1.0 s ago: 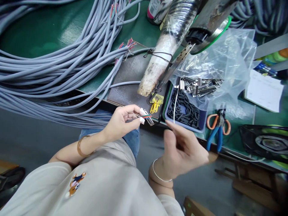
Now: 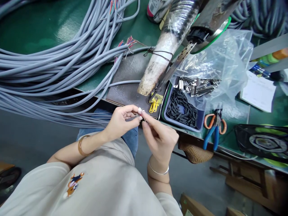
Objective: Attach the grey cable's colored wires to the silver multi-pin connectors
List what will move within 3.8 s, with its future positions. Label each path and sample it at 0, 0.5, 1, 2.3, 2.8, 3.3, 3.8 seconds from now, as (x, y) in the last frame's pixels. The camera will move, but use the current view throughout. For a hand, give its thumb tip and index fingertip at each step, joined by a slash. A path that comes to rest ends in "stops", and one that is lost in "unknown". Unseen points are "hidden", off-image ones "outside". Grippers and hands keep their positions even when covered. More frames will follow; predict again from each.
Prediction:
grey cable with silver multi-pin connector: (143, 116) (142, 117) (141, 116) (145, 113) (144, 109) (145, 109) (144, 102)
thin silver solder wire: (162, 108) (159, 117) hidden hidden hidden hidden hidden
left hand: (144, 122)/(143, 116) (140, 119)/(136, 117) (138, 120)/(132, 117) (147, 118)/(140, 115) (151, 119)/(142, 115) (151, 120)/(141, 114) (151, 111)/(140, 108)
right hand: (144, 122)/(142, 111) (133, 132)/(131, 127) (141, 124)/(141, 123) (150, 119)/(153, 121) (150, 116)/(151, 116) (161, 113)/(164, 119) (147, 113)/(149, 114)

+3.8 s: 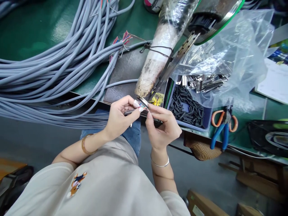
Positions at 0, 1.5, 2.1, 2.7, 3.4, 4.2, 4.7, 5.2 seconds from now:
grey cable with silver multi-pin connector: (142, 103) (145, 101) (145, 105) (145, 102) (145, 103) (147, 107) (140, 132) (128, 121)
yellow clip with stained pad: (157, 100) (157, 100) (157, 100) (157, 100) (157, 100) (157, 100) (154, 101) (151, 104)
thin silver solder wire: hidden hidden (174, 108) hidden hidden (182, 101) (181, 100) (180, 98)
left hand: (149, 113)/(138, 110) (148, 105)/(139, 107) (144, 111)/(138, 109) (143, 105)/(140, 108) (144, 106)/(139, 108) (144, 113)/(140, 114) (137, 132)/(133, 131) (123, 123)/(114, 120)
right hand: (146, 114)/(148, 116) (146, 111)/(149, 112) (181, 125)/(192, 121) (149, 111)/(152, 112) (149, 110)/(151, 112) (179, 115)/(176, 112) (149, 106)/(157, 116) (149, 111)/(157, 122)

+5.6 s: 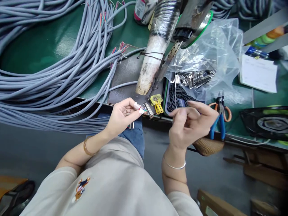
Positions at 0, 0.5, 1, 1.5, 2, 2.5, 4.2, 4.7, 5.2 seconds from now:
grey cable with silver multi-pin connector: (147, 110) (148, 103) (148, 100) (149, 101) (146, 110) (142, 105) (141, 104) (142, 106) (141, 101)
thin silver solder wire: (175, 93) (153, 107) (152, 104) (162, 101) (175, 97) hidden hidden hidden outside
left hand: (147, 112)/(137, 111) (147, 106)/(141, 107) (145, 102)/(142, 105) (146, 102)/(142, 105) (143, 112)/(138, 113) (139, 109)/(133, 107) (142, 110)/(133, 107) (141, 109)/(134, 108) (142, 106)/(134, 105)
right hand: (176, 109)/(180, 104) (152, 112)/(155, 115) (151, 108)/(154, 110) (151, 108)/(153, 111) (178, 112)/(178, 110) (164, 64)/(165, 61) outside/(155, 7) unknown

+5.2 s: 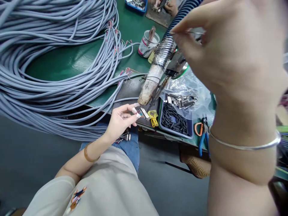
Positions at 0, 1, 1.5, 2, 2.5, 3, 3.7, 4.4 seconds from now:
grey cable with silver multi-pin connector: (143, 113) (143, 115) (141, 117) (151, 129) (150, 121) (152, 126) (145, 118) (145, 118)
thin silver solder wire: (187, 32) hidden hidden hidden hidden hidden (162, 112) hidden
left hand: (143, 117)/(136, 116) (143, 116)/(136, 116) (141, 119)/(135, 119) (151, 130)/(145, 127) (152, 125)/(144, 120) (151, 126)/(144, 123) (148, 122)/(141, 122) (146, 117)/(139, 117)

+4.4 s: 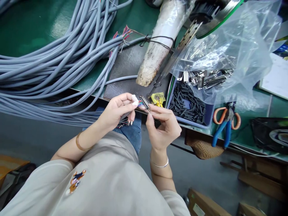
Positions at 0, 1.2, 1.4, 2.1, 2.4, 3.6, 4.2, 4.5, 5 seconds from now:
grey cable with silver multi-pin connector: (144, 104) (145, 102) (146, 100) (147, 97) (148, 101) (147, 95) stops
left hand: (144, 104)/(136, 104) (147, 108)/(138, 107) (145, 105)/(140, 106) (146, 101)/(140, 101) (152, 108)/(139, 105) (142, 100)/(141, 101) stops
right hand: (147, 114)/(149, 116) (148, 114)/(150, 117) (149, 113)/(151, 116) (150, 108)/(152, 110) (150, 110)/(153, 112) (150, 108)/(153, 111) (148, 110)/(150, 114) (150, 105)/(152, 108) (149, 107)/(151, 109)

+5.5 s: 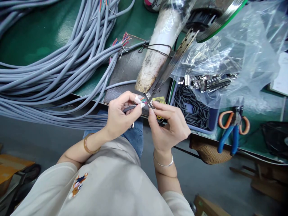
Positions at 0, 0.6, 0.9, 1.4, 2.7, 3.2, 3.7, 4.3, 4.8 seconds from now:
grey cable with silver multi-pin connector: (147, 100) (146, 102) (145, 102) (145, 102) (145, 101) (144, 105) (147, 130) (148, 115) (148, 113)
thin silver solder wire: hidden hidden hidden hidden hidden hidden hidden (197, 98) (151, 119)
left hand: (143, 105)/(138, 106) (142, 105)/(139, 107) (143, 105)/(139, 108) (141, 107)/(140, 110) (141, 106)/(142, 109) (141, 111)/(141, 112) (139, 135)/(142, 127) (145, 121)/(139, 118) (142, 120)/(138, 118)
right hand: (149, 110)/(150, 112) (148, 111)/(149, 114) (149, 112)/(150, 115) (149, 113)/(150, 115) (148, 110)/(149, 113) (147, 114)/(147, 117) unknown

